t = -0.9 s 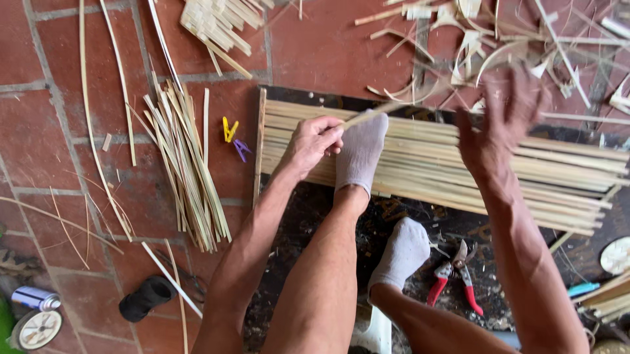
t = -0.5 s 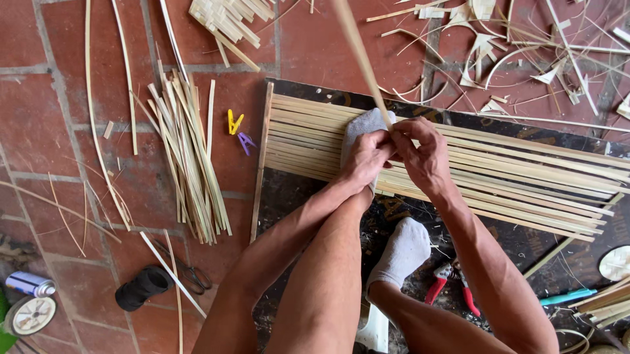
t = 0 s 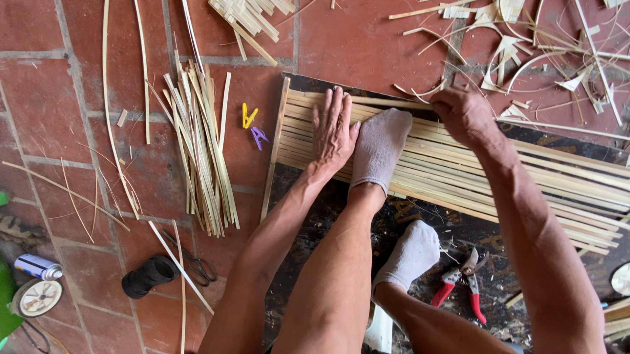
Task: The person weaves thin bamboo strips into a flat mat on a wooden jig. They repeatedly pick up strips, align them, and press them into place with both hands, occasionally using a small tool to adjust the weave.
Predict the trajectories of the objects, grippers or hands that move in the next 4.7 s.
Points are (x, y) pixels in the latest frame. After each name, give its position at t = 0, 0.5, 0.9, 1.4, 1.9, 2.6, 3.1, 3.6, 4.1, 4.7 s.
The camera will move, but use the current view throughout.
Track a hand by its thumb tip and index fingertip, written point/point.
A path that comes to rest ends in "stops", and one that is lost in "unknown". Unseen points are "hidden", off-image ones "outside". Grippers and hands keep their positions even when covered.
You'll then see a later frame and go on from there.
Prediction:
long pale bamboo strip: (443, 109) (443, 115) (443, 119) (463, 143) stops
left hand: (357, 125)/(347, 93) (365, 120)/(343, 86) (362, 121)/(338, 90) (355, 126)/(335, 96) (349, 130)/(331, 101) (342, 132)/(325, 104) (388, 163)/(395, 145) (451, 158)/(461, 154) (444, 157)/(453, 152) (465, 151)/(461, 153)
right hand: (431, 102)/(430, 99) (414, 105)/(414, 102) (411, 106)/(411, 102) (429, 146)/(450, 119) (438, 163)/(465, 141) (447, 184)/(465, 165) (488, 191)/(509, 178) (546, 180)/(553, 179) (498, 196)/(503, 181) (489, 198)/(495, 180)

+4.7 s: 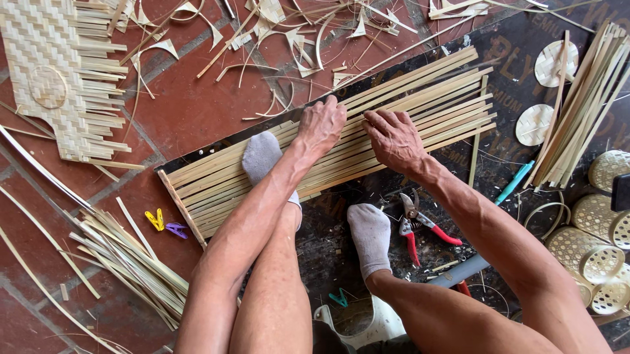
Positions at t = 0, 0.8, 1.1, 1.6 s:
left hand: (336, 111)/(335, 115) (320, 152)/(324, 134) (321, 171)/(323, 143) (312, 169)/(309, 151)
right hand: (370, 134)/(361, 119) (352, 136)/(348, 114) (350, 154)/(349, 125) (459, 169)/(479, 154)

